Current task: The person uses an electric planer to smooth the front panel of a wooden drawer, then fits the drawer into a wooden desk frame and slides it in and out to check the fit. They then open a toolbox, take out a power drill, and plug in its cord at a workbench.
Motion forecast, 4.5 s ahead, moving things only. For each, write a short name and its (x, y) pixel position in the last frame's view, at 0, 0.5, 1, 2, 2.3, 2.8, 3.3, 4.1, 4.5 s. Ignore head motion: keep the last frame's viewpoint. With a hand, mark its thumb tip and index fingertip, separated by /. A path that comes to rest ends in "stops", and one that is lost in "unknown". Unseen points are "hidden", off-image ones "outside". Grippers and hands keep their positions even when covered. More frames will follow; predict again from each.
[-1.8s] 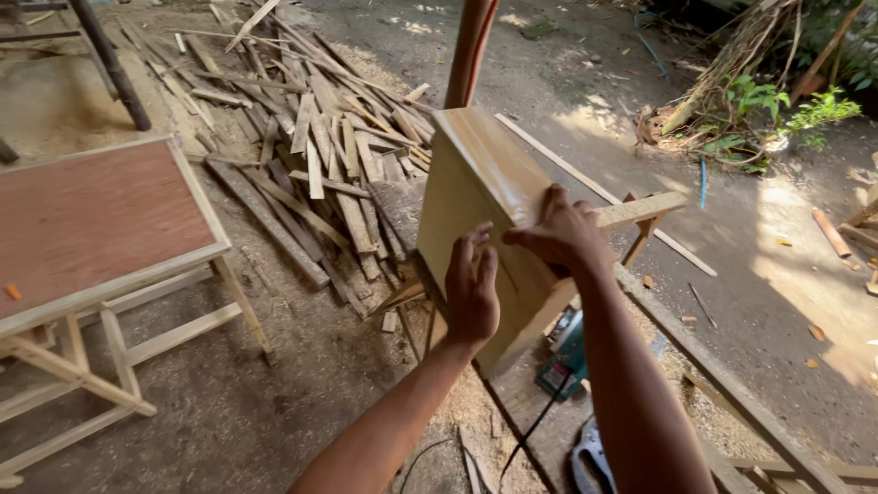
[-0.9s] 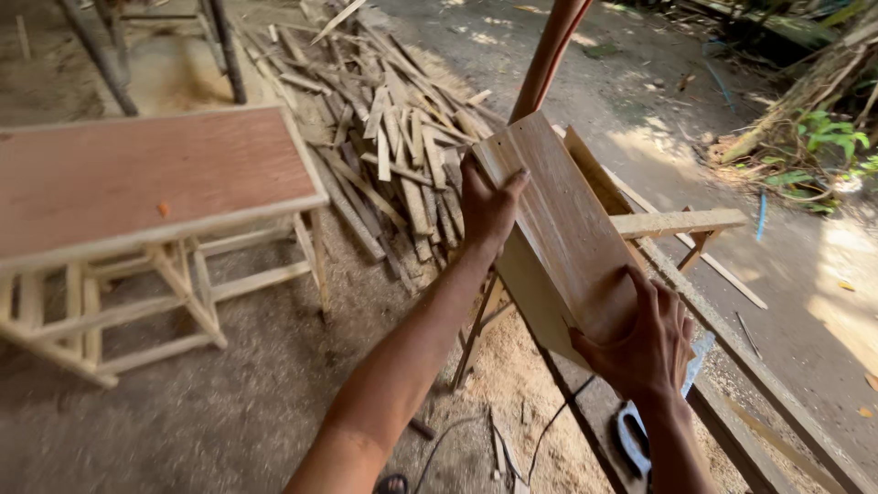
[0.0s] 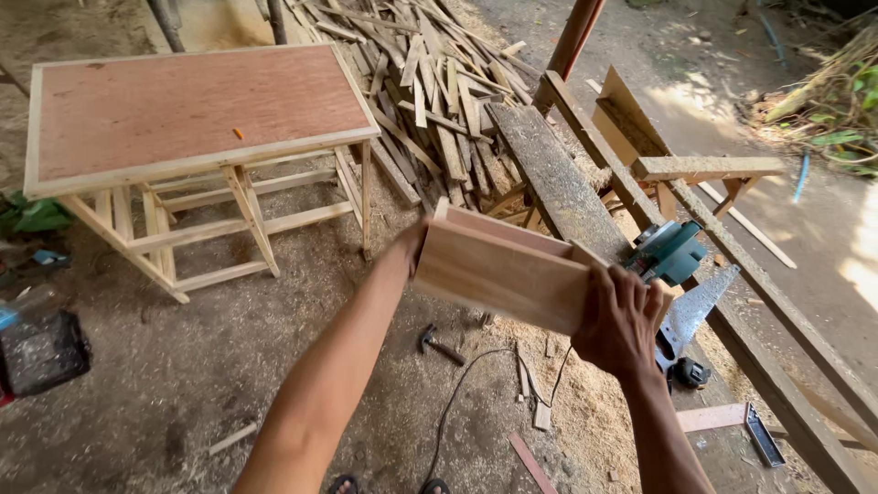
wooden drawer: (510, 272) (370, 216) (300, 219) (279, 149) (280, 150) (280, 141) (284, 138) (284, 130) (280, 140)
left hand: (455, 214)/(467, 228) (324, 254)/(308, 216) (262, 263)/(251, 246) (245, 185)/(231, 168) (241, 183)/(228, 163) (234, 170)/(228, 166) (231, 164)/(227, 169) (245, 158)/(238, 157) (242, 159)/(226, 161)
right hand: (579, 323)/(594, 263) (460, 237)/(463, 271) (357, 254)/(356, 266) (333, 191)/(335, 203) (327, 196)/(327, 205) (315, 175)/(313, 182) (321, 138)/(327, 161) (334, 126)/(316, 134) (318, 130)/(319, 150)

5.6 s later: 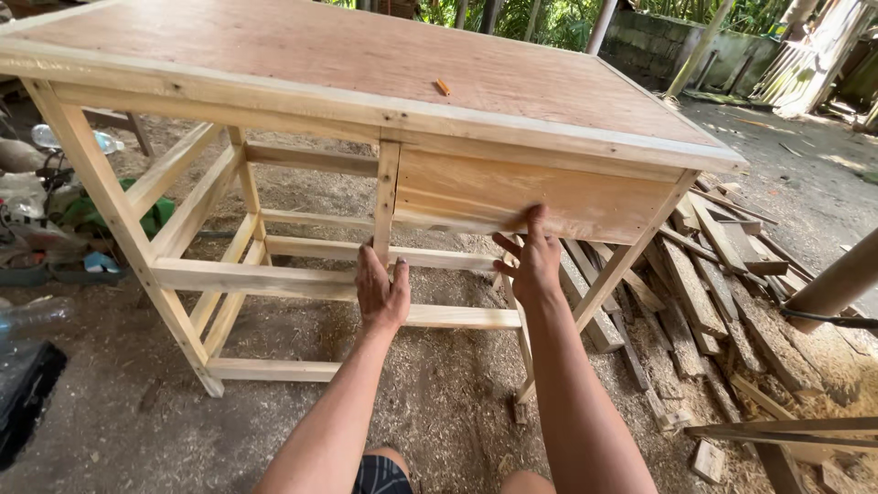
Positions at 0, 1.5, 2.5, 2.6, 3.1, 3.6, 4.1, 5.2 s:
wooden drawer: (528, 196) (521, 203) (518, 202) (518, 202) (520, 203) (534, 198) (544, 203) (549, 203)
left hand: (403, 231)/(355, 216) (398, 237)/(358, 224) (388, 248)/(382, 246) (387, 245)/(365, 226) (388, 251)/(376, 242) (387, 250)/(374, 236) (397, 250)/(378, 237) (394, 257)/(377, 236)
right hand: (543, 197)/(517, 216) (558, 211)/(542, 228) (560, 253)/(591, 245) (576, 252)/(618, 244) (558, 215)/(634, 225) (401, 207)/(453, 164) (386, 242)/(401, 197) (415, 237)/(416, 200)

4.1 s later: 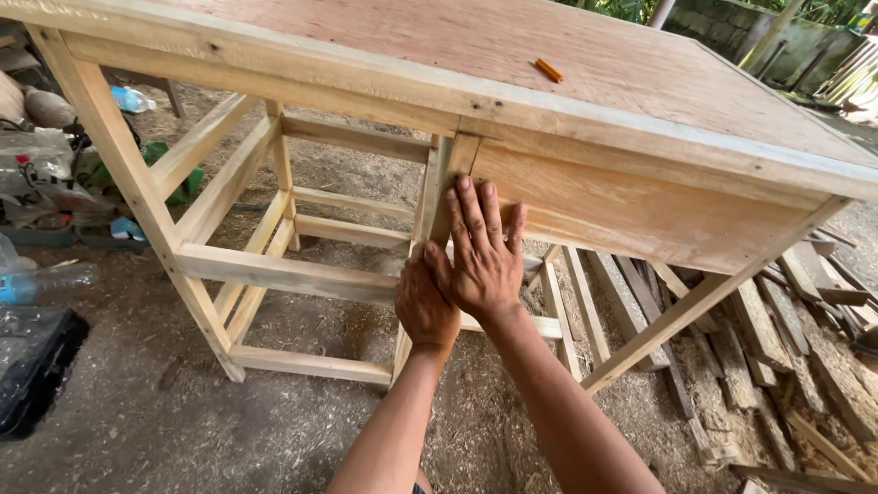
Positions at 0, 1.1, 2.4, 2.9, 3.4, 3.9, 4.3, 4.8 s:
wooden drawer: (631, 213) (634, 212) (585, 200) (616, 206) (618, 203) (635, 217) (626, 207) (627, 205)
left hand: (445, 251)/(423, 234) (441, 260)/(422, 233) (429, 251)/(396, 233) (434, 249)/(421, 239) (433, 247)/(422, 236) (438, 249)/(422, 229) (435, 246)/(416, 222) (435, 256)/(420, 232)
right hand: (432, 241)/(455, 190) (466, 237)/(471, 195) (660, 255)/(734, 259) (601, 210)/(697, 189) (646, 236)/(616, 238) (655, 239)/(619, 248) (643, 220)/(609, 240) (644, 232)/(604, 251)

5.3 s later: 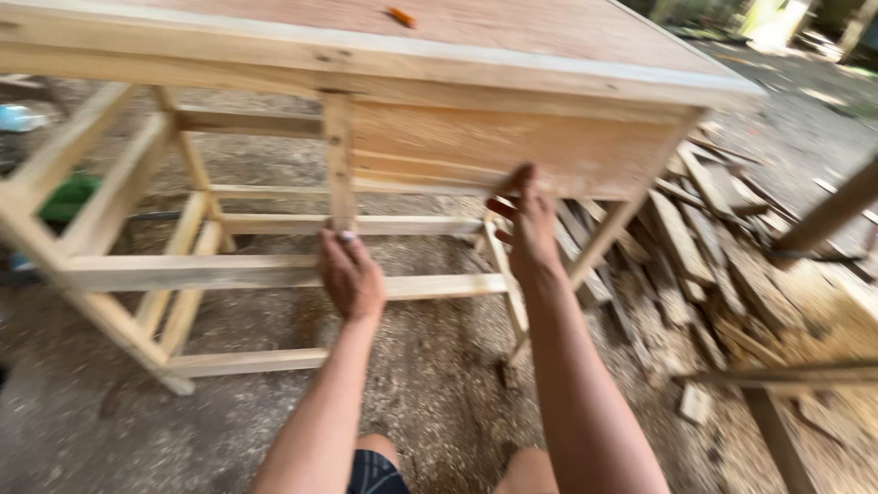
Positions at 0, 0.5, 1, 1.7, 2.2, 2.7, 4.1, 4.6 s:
wooden drawer: (505, 151) (472, 153) (485, 146) (486, 149) (482, 151) (486, 152) outside hidden
left hand: (341, 221)/(327, 210) (336, 217)/(292, 210) (359, 221)/(316, 214) (361, 220)/(329, 212) (360, 231)/(330, 219) (356, 234)/(330, 225) unknown
right hand: (533, 165)/(501, 185) (512, 172)/(609, 203) (567, 160)/(532, 170) (544, 169)/(530, 192) (542, 167)/(521, 192) (543, 175)/(518, 185) outside unknown

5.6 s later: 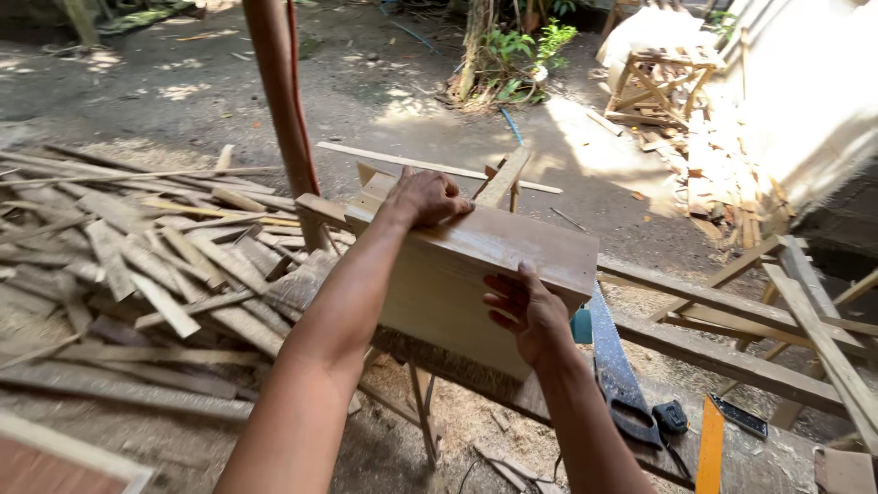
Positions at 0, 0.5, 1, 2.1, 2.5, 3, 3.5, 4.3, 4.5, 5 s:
wooden drawer: (466, 274) (470, 263) (485, 248) (491, 271) (494, 267) (484, 267) (476, 265) (476, 269) (476, 270) (488, 268)
teal electric planer: (582, 325) (582, 325) (569, 326) (729, 291) (730, 285) (689, 260) (672, 251) (616, 231) (594, 225) (530, 200)
left hand: (469, 209)/(451, 216) (523, 216)/(510, 194) (620, 254)/(602, 226) (483, 219)/(428, 198) (482, 214)/(408, 215) (417, 205)/(365, 213) (412, 217)/(373, 216) (407, 224)/(375, 213) stops
right hand: (532, 268)/(501, 275) (575, 276)/(561, 287) (587, 289)/(586, 288) (788, 213)/(736, 254) (754, 196)/(725, 249) (713, 172)/(686, 225) (689, 164)/(670, 220) (623, 147)/(609, 199) (598, 139)/(586, 190) (524, 119)/(516, 171)

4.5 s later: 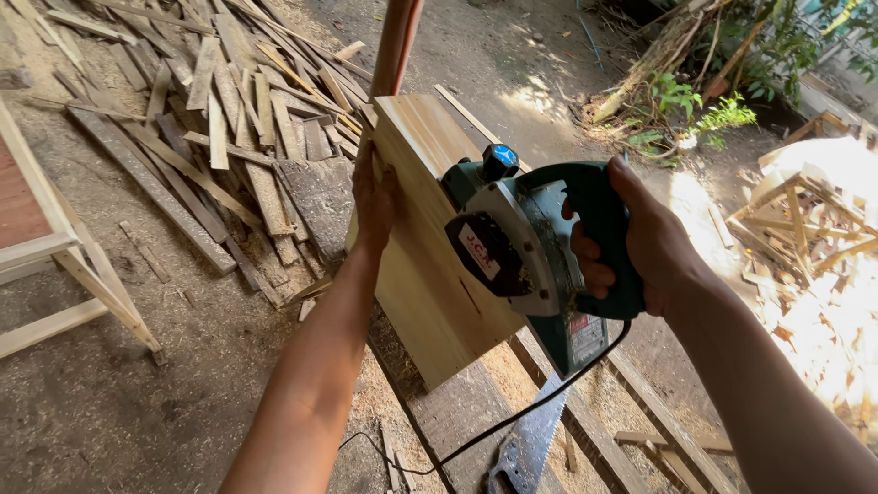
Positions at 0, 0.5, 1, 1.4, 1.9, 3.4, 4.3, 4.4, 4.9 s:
wooden drawer: (436, 247) (447, 252) (454, 250) (455, 252) (449, 255) (460, 254) (459, 257) (451, 258) (395, 263)
teal electric planer: (538, 250) (489, 182) (452, 140) (421, 106) (431, 96) (529, 376) (475, 384) stops
left hand: (389, 156)/(369, 127) (391, 150)/(368, 125) (394, 151)/(378, 124) (389, 155)/(371, 126) (364, 150)/(351, 131) (516, 403)/(522, 361) (498, 329)/(498, 276) (491, 298)/(493, 249) (449, 297)/(471, 242)
right hand: (620, 161)/(572, 216) (552, 93)/(512, 152) (502, 46)/(473, 103) (469, 2)/(441, 71) outside/(444, 54) (581, 332)/(567, 355) (559, 264)/(541, 273) (527, 267)/(540, 275) (511, 350)/(506, 342)

